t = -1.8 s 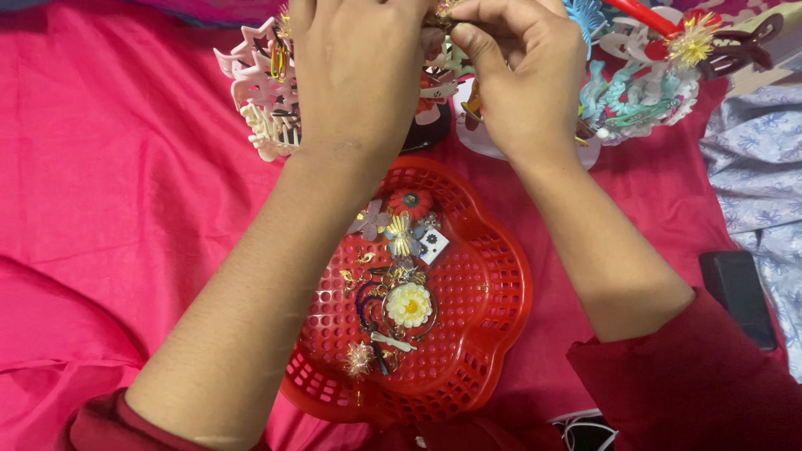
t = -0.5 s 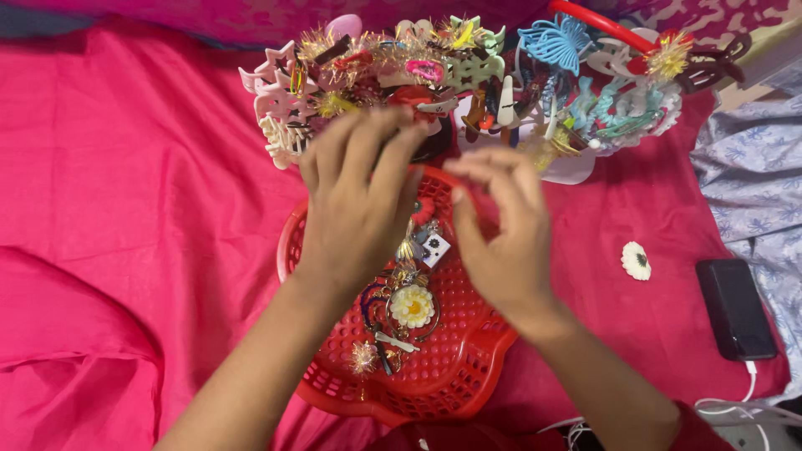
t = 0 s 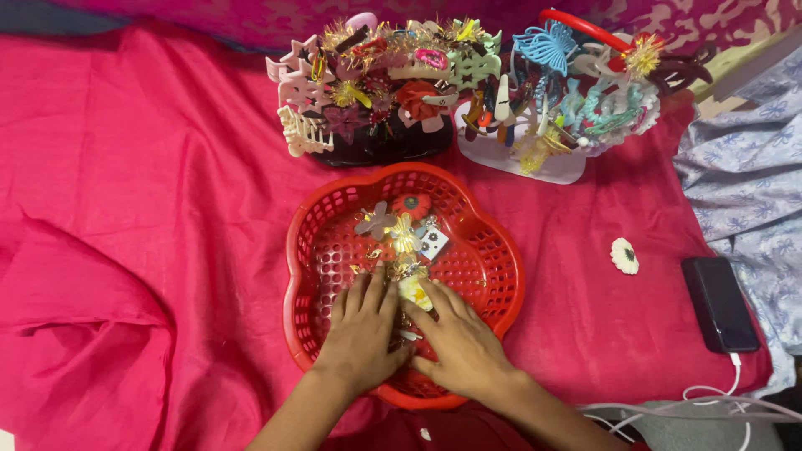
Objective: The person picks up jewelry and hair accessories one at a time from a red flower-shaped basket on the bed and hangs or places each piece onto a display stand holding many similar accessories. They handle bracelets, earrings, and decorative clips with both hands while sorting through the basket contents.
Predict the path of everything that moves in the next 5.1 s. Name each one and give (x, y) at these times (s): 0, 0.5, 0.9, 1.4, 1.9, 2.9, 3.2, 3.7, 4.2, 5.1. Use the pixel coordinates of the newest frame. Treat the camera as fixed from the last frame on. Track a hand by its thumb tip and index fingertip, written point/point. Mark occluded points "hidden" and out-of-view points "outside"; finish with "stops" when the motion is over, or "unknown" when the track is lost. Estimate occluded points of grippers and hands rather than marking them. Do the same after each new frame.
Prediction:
white and yellow flower clip: (416, 292) (431, 317) (414, 330) (441, 371) stops
slim white hair clip: (409, 335) (409, 335) (409, 335) (409, 335) (409, 335) hidden hidden hidden (418, 297) hidden
left hand: (405, 347)/(395, 277) (379, 329)/(396, 294) (372, 323)/(391, 265) (393, 353)/(379, 275) (382, 327)/(400, 304) (382, 325)/(391, 309) (376, 292)/(375, 282) (381, 285)/(379, 276) (398, 288)/(386, 287) (408, 298)/(409, 279)
right hand: (418, 357)/(407, 298) (419, 350)/(420, 330) (424, 313)/(425, 310) (442, 295)/(426, 286) (445, 301)/(418, 279) (412, 330)/(411, 324) (426, 304)/(419, 290) (426, 309)/(415, 297) (417, 365)/(437, 296) (409, 307)/(397, 277)

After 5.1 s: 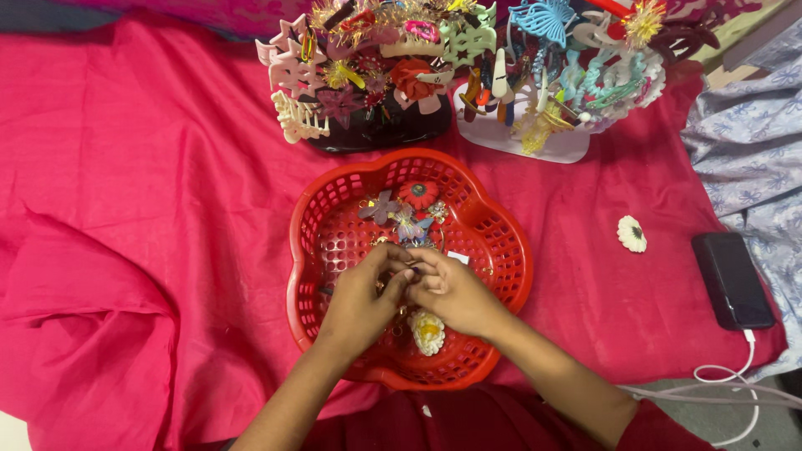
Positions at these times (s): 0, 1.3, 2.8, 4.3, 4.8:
dark blue hair tie: (411, 271) (422, 303) (412, 275) (489, 86) (470, 78)
left hand: (405, 276)/(406, 258) (406, 288)/(403, 287) (411, 291)/(411, 264) (395, 281)/(397, 277) (393, 278)/(396, 275)
right hand: (408, 287)/(395, 258) (426, 302)/(422, 297) (424, 292)/(418, 286) (503, 74)/(504, 54) (472, 54)/(475, 45)

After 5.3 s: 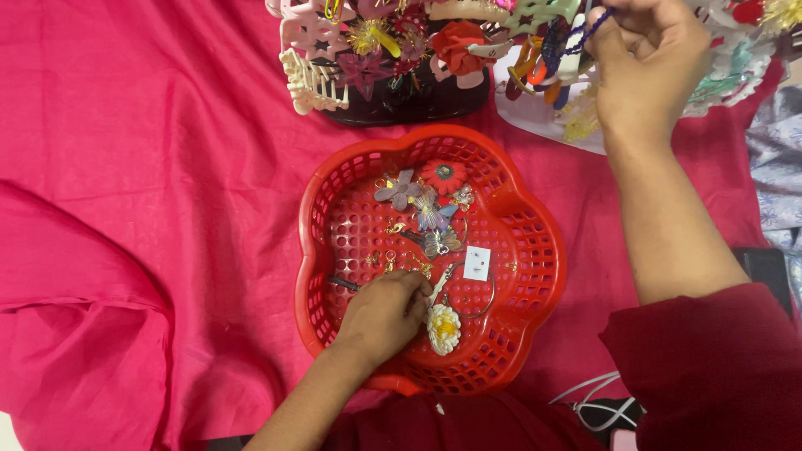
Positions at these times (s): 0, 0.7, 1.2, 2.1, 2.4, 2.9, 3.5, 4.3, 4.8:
white and yellow flower clip: (444, 330) (444, 330) (444, 330) (444, 330) (444, 330) (444, 330) (424, 329) (440, 267) (447, 274)
dark blue hair tie: (579, 38) (549, 26) stops
white earring card: (476, 263) (476, 263) (476, 263) (454, 319) (458, 312) (494, 276) (511, 274) stops
left hand: (420, 302)/(422, 295) (417, 299)/(420, 295) (421, 309)/(418, 285) (398, 346)/(408, 311) (391, 334)/(406, 316) (367, 334)/(356, 289) (363, 340)/(361, 298) (421, 317)/(422, 284) (435, 330)/(429, 300)
right hand: (600, 13)/(611, 1) (564, 0)/(588, 3) (513, 198)/(511, 180) (441, 353)/(447, 323) (436, 338)/(443, 327) (462, 314)/(469, 277) (439, 367)/(427, 328) (443, 310)/(442, 280) (450, 317)/(450, 287)

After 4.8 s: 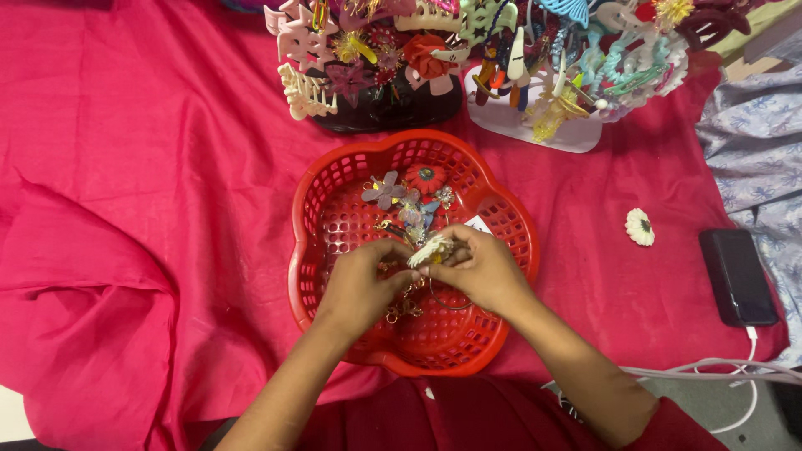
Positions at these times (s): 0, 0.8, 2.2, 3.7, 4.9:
white and yellow flower clip: (430, 251) (424, 280) (431, 277) stops
black hair clip: hidden hidden (416, 252) (456, 156) (418, 64)
left hand: (412, 274)/(407, 251) (345, 294)/(351, 276) (422, 260)/(419, 246) (420, 305)/(405, 285) (406, 300)/(399, 262)
right hand: (428, 271)/(427, 247) (440, 300)/(437, 260) (435, 244)/(429, 241) (477, 167)/(480, 153) (432, 60)/(438, 56)

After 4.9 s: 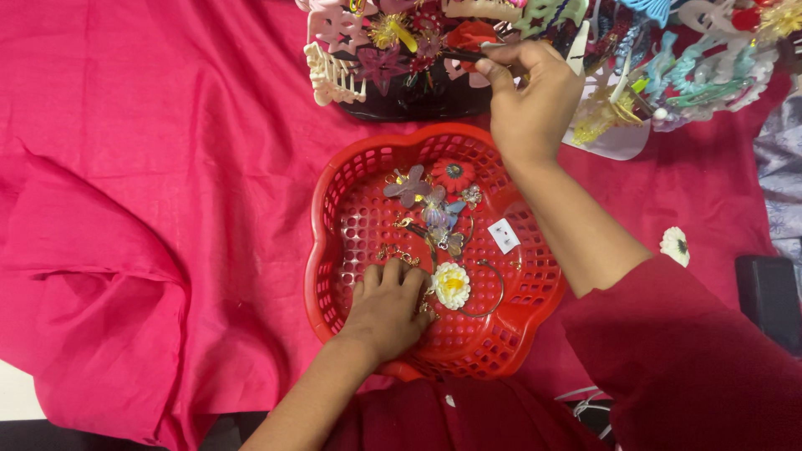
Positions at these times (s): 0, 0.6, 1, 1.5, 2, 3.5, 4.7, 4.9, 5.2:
white and yellow flower clip: (451, 286) (451, 286) (451, 286) (451, 286) (451, 286) (451, 286) (441, 315) (452, 302) (486, 260)
black hair clip: (461, 55) (441, 42) (430, 36) (429, 37) (425, 35) hidden hidden hidden hidden
left hand: (428, 319)/(423, 277) (425, 315)/(421, 275) (422, 314)/(420, 274) (420, 314)/(420, 274) (420, 314)/(420, 274) (420, 318)/(420, 278) (388, 314)/(404, 288) (394, 305)/(404, 288) (378, 268)/(382, 250)
right hand: (486, 62)/(494, 58) (464, 53)/(470, 50) (457, 52)/(454, 42) (454, 44)/(450, 35) (448, 43)/(448, 39) (447, 136)/(458, 130) (444, 342)/(445, 312) (450, 321)/(453, 299) (487, 294)/(464, 273)

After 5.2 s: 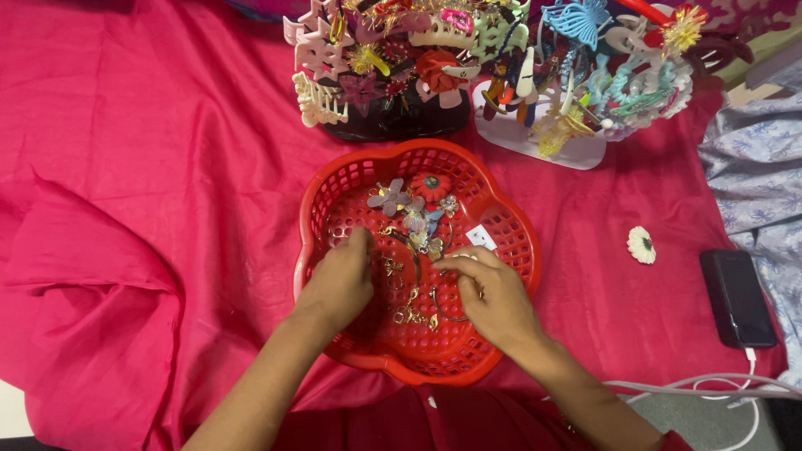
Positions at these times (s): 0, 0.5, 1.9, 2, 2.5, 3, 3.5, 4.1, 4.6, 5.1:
white and yellow flower clip: (465, 259) (477, 272) (480, 267) (479, 270) (478, 272) (478, 273) (475, 274) (475, 276) (468, 286) hidden
tinsel pompom hair clip: hidden hidden (394, 263) (386, 263) (360, 274) (335, 285) stops
gold earrings: (391, 267) (391, 267) (391, 267) (391, 267) (391, 267) hidden hidden hidden (435, 251) (437, 256)
left hand: (362, 261)/(366, 245) (371, 237)/(373, 235) (393, 264)/(397, 235) (387, 269)/(390, 243) (360, 278)/(360, 244) (422, 315)/(396, 239) (395, 295)/(405, 268) (393, 301)/(408, 288) (421, 241)/(428, 236) (417, 232)/(432, 233)
right hand: (462, 276)/(440, 258) (471, 269)/(457, 250) (471, 272)/(466, 246) (469, 274)/(464, 248) (469, 276)/(461, 253) (466, 276)/(458, 253) (463, 277)/(456, 256) (462, 278)/(456, 258) (462, 247)/(448, 237) (460, 246)/(442, 245)

